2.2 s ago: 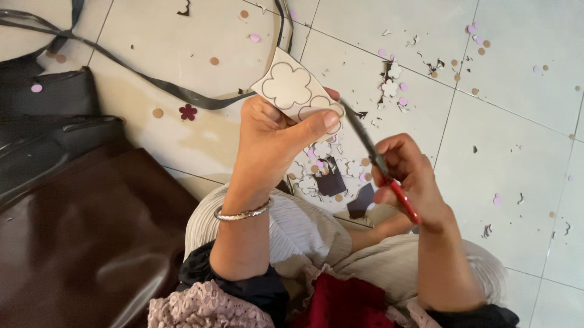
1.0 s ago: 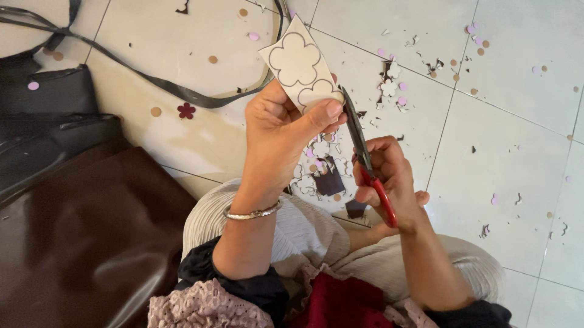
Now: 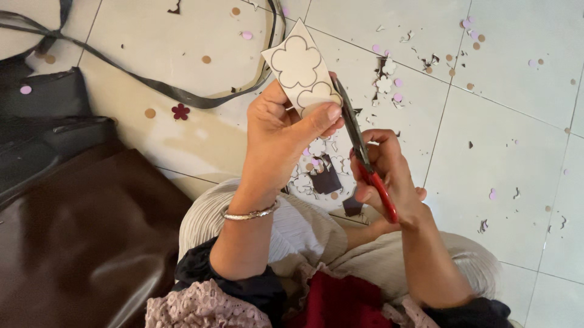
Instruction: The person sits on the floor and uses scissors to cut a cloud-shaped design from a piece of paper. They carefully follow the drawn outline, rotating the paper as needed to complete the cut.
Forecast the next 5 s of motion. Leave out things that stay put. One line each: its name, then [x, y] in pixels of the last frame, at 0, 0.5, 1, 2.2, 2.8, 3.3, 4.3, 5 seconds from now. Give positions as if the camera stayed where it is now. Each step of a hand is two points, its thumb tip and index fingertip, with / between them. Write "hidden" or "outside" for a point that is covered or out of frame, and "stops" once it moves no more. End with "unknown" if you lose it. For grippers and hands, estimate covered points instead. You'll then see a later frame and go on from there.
paper with cloud outlines: [301, 71] [276, 110] [258, 153] [66, 135] [17, 133] [35, 145] [61, 158] [55, 164]
red-handled scissors: [363, 157] [345, 187] [327, 228] [251, 215] [216, 215] [206, 222] [198, 223] [204, 226]
left hand: [333, 110]/[329, 88] [313, 143]/[311, 124] [294, 183]/[286, 166] [108, 169]/[116, 146] [61, 162]/[65, 128] [77, 178]/[80, 162] [90, 178]/[98, 163] [90, 186]/[98, 177]
right hand: [362, 203]/[362, 143] [334, 223]/[341, 193] [318, 260]/[318, 236] [223, 279]/[251, 201] [188, 272]/[225, 216] [186, 282]/[216, 224] [183, 273]/[203, 225] [193, 274]/[211, 234]

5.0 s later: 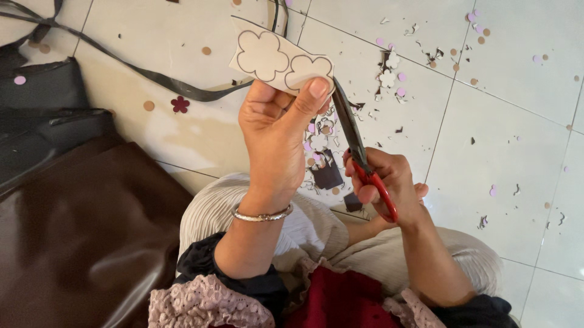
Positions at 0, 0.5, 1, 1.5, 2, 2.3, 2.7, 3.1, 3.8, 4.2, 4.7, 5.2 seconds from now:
paper with cloud outlines: [281, 61] [283, 71] [302, 84] [307, 98] [342, 127] [357, 135] [362, 141] [372, 142] [376, 144] [376, 150] [393, 146] [353, 157]
red-handled scissors: [360, 157] [367, 160] [376, 164] [382, 161] [383, 164] [386, 167] [389, 166] [394, 164] [386, 161] [382, 165] [398, 165] [473, 135]
left hand: [318, 84]/[312, 80] [319, 101]/[309, 96] [334, 111]/[325, 102] [331, 117]/[323, 107] [366, 138]/[362, 132] [379, 148]/[372, 144] [383, 148]/[385, 149] [391, 148]/[394, 147] [396, 146]/[398, 144] [396, 150]/[398, 150] [413, 149]/[415, 146] [375, 166]/[372, 159]
right hand: [370, 196]/[349, 172] [373, 202]/[361, 173] [373, 195]/[373, 179] [382, 197]/[370, 166] [397, 200]/[365, 169] [404, 199]/[369, 172] [408, 195]/[368, 169] [415, 192]/[374, 171] [383, 163]/[374, 171] [387, 165]/[368, 180] [403, 160]/[387, 172] [489, 163]/[444, 140]

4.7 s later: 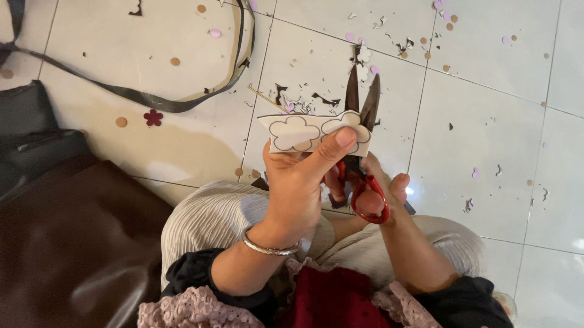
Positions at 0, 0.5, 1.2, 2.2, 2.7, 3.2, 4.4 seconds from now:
paper with cloud outlines: [317, 133] [253, 155] outside outside outside outside outside
red-handled scissors: [354, 159] [445, 107] [531, 190] [425, 267] outside outside outside
left hand: [345, 134]/[352, 129] [288, 166]/[285, 156] outside outside outside outside outside
right hand: [359, 153]/[342, 169] [470, 146]/[409, 119] [538, 210]/[505, 196] outside/[407, 259] outside/[383, 309] outside outside

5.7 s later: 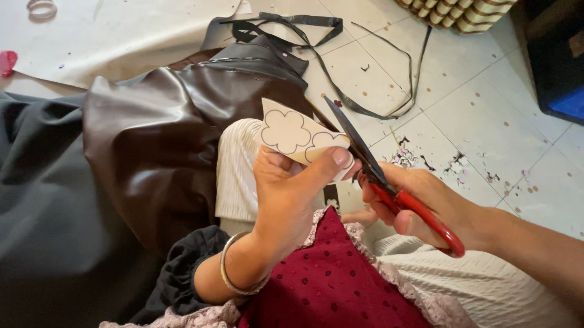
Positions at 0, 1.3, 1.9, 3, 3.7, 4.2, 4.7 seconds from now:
paper with cloud outlines: [303, 138] [317, 148] [319, 150] [287, 121] [280, 123] stops
red-handled scissors: [381, 179] [391, 185] [393, 188] [401, 180] stops
left hand: [339, 154]/[337, 146] [353, 164]/[355, 158] [353, 167]/[352, 162] [317, 149]/[304, 128] stops
right hand: [404, 222]/[371, 200] [418, 228]/[371, 198] [382, 218]/[391, 204] [402, 232]/[403, 194] stops

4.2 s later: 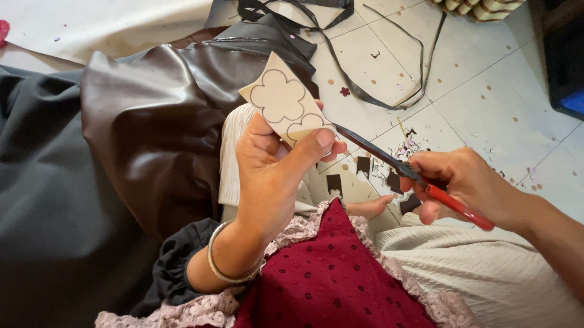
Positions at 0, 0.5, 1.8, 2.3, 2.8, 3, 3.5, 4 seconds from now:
paper with cloud outlines: [287, 107] [289, 106] [295, 108] [296, 109] [300, 108] [302, 110] [311, 121] [311, 123]
red-handled scissors: [408, 171] [410, 170] [413, 175] [413, 181] [411, 183] [417, 182] [426, 186] [424, 187]
left hand: [324, 136]/[316, 114] [324, 137]/[313, 115] [329, 142]/[320, 113] [332, 146]/[322, 114] [329, 151]/[323, 119] [329, 155]/[326, 123] [323, 159]/[332, 135] [324, 160]/[332, 136]
right hand: [409, 228]/[409, 191] [411, 226]/[411, 188] [428, 231]/[428, 196] [438, 229]/[424, 205] [422, 242]/[425, 201] [425, 238]/[433, 203] [426, 240]/[436, 199] [423, 244]/[443, 204]

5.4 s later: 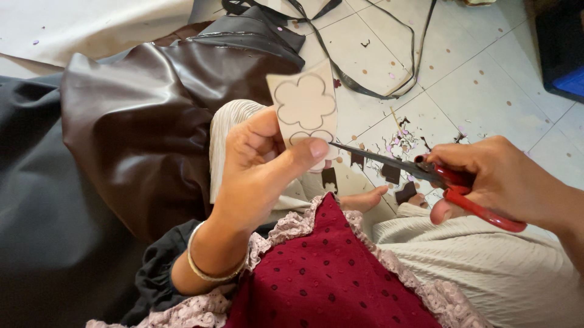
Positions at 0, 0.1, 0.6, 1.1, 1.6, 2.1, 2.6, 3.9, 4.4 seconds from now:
paper with cloud outlines: [307, 115] [303, 116] [303, 114] [297, 114] [290, 111] [292, 112] [298, 119] [314, 125] [317, 122]
red-handled scissors: [423, 171] [424, 170] [427, 168] [415, 167] [418, 160] [423, 167] [422, 163] [422, 170] [415, 171]
left hand: [319, 148]/[321, 130] [319, 140]/[318, 130] [323, 133]/[317, 118] [321, 127]/[318, 112] [318, 126]/[312, 116] [320, 136]/[311, 118] [318, 134]/[310, 111] [339, 137]/[335, 129] [340, 135]/[336, 99]
right hand: [423, 223]/[430, 186] [423, 222]/[433, 187] [427, 220]/[439, 185] [418, 221]/[424, 187] [411, 212]/[428, 175] [422, 221]/[426, 179] [423, 221]/[426, 180] [456, 218]/[425, 196] [440, 223]/[412, 193]

